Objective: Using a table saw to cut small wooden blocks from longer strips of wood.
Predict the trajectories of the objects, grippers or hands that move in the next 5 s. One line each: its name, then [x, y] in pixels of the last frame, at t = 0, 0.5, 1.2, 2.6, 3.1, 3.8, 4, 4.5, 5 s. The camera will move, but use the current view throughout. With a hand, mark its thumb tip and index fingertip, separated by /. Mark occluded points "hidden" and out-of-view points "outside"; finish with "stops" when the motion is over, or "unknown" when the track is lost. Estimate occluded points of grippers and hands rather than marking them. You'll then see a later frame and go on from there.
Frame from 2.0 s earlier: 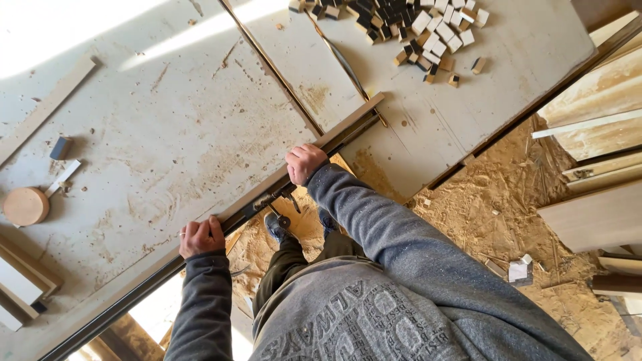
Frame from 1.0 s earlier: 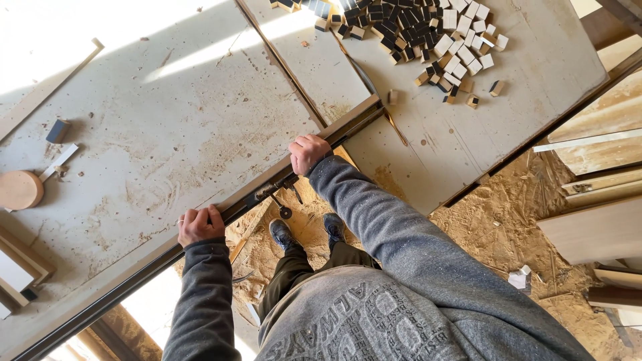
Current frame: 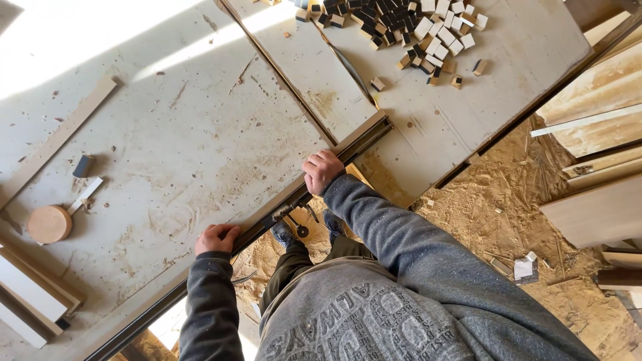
long wooden strip: [236, 229] [239, 225] [245, 220] [239, 225] [249, 227] [249, 212] [245, 204] [224, 194] [234, 219]
sliding saw table with metal fence: [176, 164] [179, 166] [173, 160] [179, 165] [187, 170] [177, 155] [171, 149] [160, 140] [179, 158]
left hand: [236, 228]/[232, 227] [247, 223]/[240, 225] [237, 218]/[237, 228] [245, 220]/[238, 223] [260, 221]/[251, 227] [253, 204]/[248, 214] [246, 198]/[242, 208] [232, 185]/[226, 195] [248, 211]/[241, 214]
right hand: [310, 170]/[310, 171] [309, 172]/[309, 172] [311, 163]/[312, 164] [313, 165]/[312, 168] [317, 173]/[317, 174] [311, 156]/[311, 158] [306, 149]/[306, 150] [287, 131]/[287, 135] [309, 159]/[310, 160]

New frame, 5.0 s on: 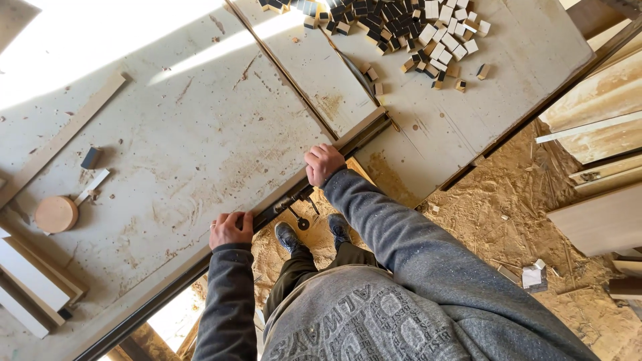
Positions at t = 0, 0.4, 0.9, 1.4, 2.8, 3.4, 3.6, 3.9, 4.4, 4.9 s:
long wooden strip: [235, 221] [245, 224] [247, 219] [239, 207] [256, 237] [259, 234] [260, 225] [247, 213] [227, 203] [240, 224]
sliding saw table with metal fence: [182, 157] [183, 165] [182, 160] [176, 147] [202, 176] [201, 174] [198, 168] [189, 154] [177, 139] [192, 161]
left hand: [249, 213]/[242, 216] [261, 215]/[252, 221] [253, 206]/[249, 219] [245, 191]/[241, 201] [275, 224]/[264, 231] [280, 219]/[268, 229] [273, 209]/[265, 225] [258, 196]/[254, 207] [243, 179]/[238, 190] [257, 209]/[249, 218]
right hand: [312, 162]/[312, 163] [315, 170]/[315, 171] [315, 165]/[316, 167] [309, 146]/[310, 149] [331, 182]/[330, 183] [331, 178]/[331, 180] [328, 171]/[329, 173] [319, 154]/[320, 157] [300, 134]/[301, 138] [318, 161]/[318, 163]

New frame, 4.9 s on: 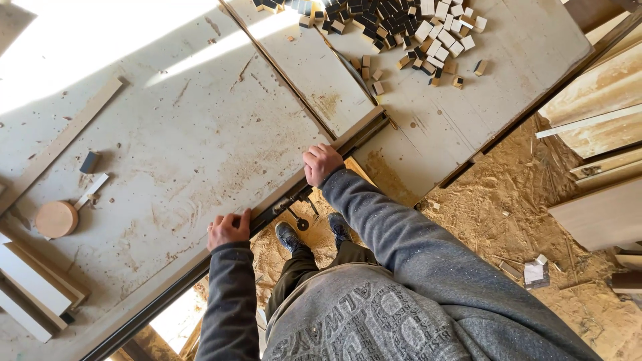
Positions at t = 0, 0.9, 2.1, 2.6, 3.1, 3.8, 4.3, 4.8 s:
long wooden strip: [230, 225] [238, 233] [204, 217] [224, 237] [224, 243] [225, 238] [207, 226] [190, 221]
sliding saw table with metal fence: [181, 160] [184, 169] [162, 146] [177, 169] [178, 172] [166, 172] [151, 155] [148, 144]
left hand: [248, 209]/[241, 218] [262, 214]/[250, 227] [227, 187]/[223, 195] [245, 219]/[237, 224] [247, 224]/[240, 228] [247, 211]/[241, 226] [231, 197]/[227, 207] [224, 182]/[219, 192]
right hand: [310, 160]/[310, 163] [316, 173]/[315, 175] [286, 142]/[288, 143] [308, 168]/[308, 172] [309, 177]/[309, 178] [303, 173]/[303, 176] [289, 156]/[291, 158] [277, 141]/[278, 143]

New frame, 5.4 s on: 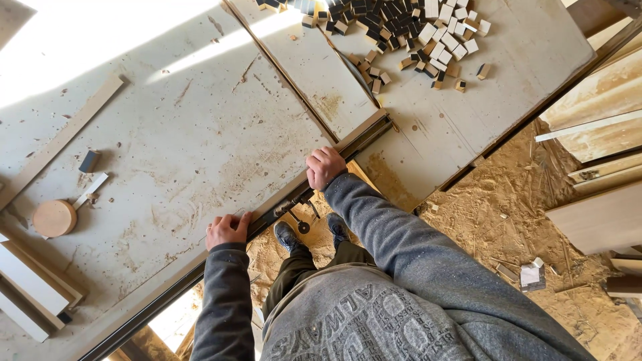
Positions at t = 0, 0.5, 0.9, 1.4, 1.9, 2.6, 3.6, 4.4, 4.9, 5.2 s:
long wooden strip: [225, 233] [228, 229] [226, 228] [222, 223] [207, 235] [229, 249] [237, 240] [222, 248] [230, 254] [233, 257]
sliding saw table with metal fence: [181, 160] [180, 159] [176, 156] [176, 149] [177, 149] [189, 174] [184, 170] [189, 166] [193, 178] [192, 182]
left hand: [250, 214]/[238, 224] [259, 207]/[246, 217] [251, 198]/[245, 213] [244, 194]/[242, 201] [243, 189]/[239, 197] [263, 219]/[250, 228] [257, 208]/[255, 219] [255, 199]/[252, 206] [261, 222]/[255, 225] [260, 230]/[250, 236]
right hand: [313, 164]/[314, 166] [310, 166]/[310, 167] [310, 161]/[310, 162] [308, 151]/[310, 153] [303, 145]/[304, 147] [319, 178]/[320, 178] [319, 172]/[319, 174] [313, 159]/[314, 162] [320, 173]/[322, 177] [322, 183]/[323, 186]

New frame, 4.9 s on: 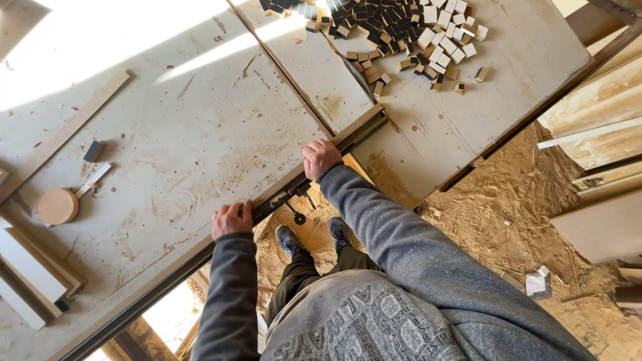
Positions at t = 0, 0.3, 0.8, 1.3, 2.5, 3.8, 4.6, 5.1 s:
long wooden strip: [217, 229] [220, 233] [221, 229] [227, 223] [203, 222] [229, 232] [225, 224] [210, 228]
sliding saw table with metal fence: [184, 152] [183, 157] [180, 157] [173, 153] [163, 142] [179, 165] [174, 153] [164, 157]
left hand: [249, 200]/[244, 204] [249, 209]/[240, 216] [247, 210]/[237, 217] [254, 198]/[244, 211] [233, 183]/[230, 191] [265, 209]/[250, 220] [247, 193]/[246, 202] [235, 192]/[233, 200]
right hand: [309, 155]/[310, 158] [310, 164]/[310, 167] [305, 166]/[306, 166] [306, 162]/[306, 165] [291, 144]/[291, 146] [307, 176]/[307, 177] [305, 159]/[306, 161] [289, 152]/[290, 155]

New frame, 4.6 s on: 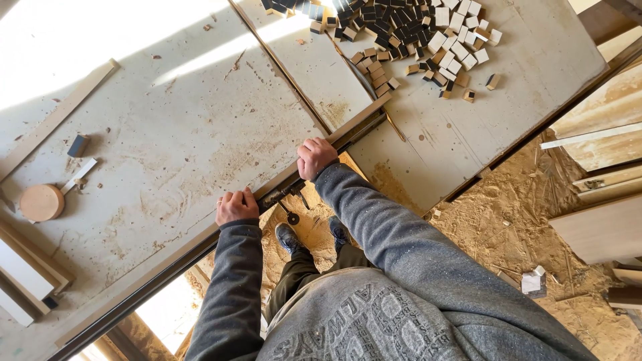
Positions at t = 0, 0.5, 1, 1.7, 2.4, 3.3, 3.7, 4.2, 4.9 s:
long wooden strip: [223, 220] [208, 223] [212, 240] [232, 242] [231, 238] [215, 222] [224, 240] [241, 258] [245, 251]
sliding saw table with metal fence: [172, 147] [161, 151] [169, 165] [177, 174] [170, 169] [168, 153] [177, 172] [185, 193] [183, 189]
left hand: [245, 189]/[244, 197] [233, 188]/[231, 195] [245, 208]/[240, 211] [269, 215]/[254, 222] [253, 209]/[250, 218] [242, 188]/[238, 194] [258, 207]/[249, 212] [282, 226]/[268, 233] [267, 229]/[264, 233]
right hand: [303, 155]/[305, 157] [288, 147]/[288, 151] [299, 165]/[301, 171] [306, 188]/[307, 188] [306, 176]/[307, 180] [290, 153]/[292, 155] [302, 169]/[304, 176] [314, 204]/[314, 204] [316, 196]/[316, 200]

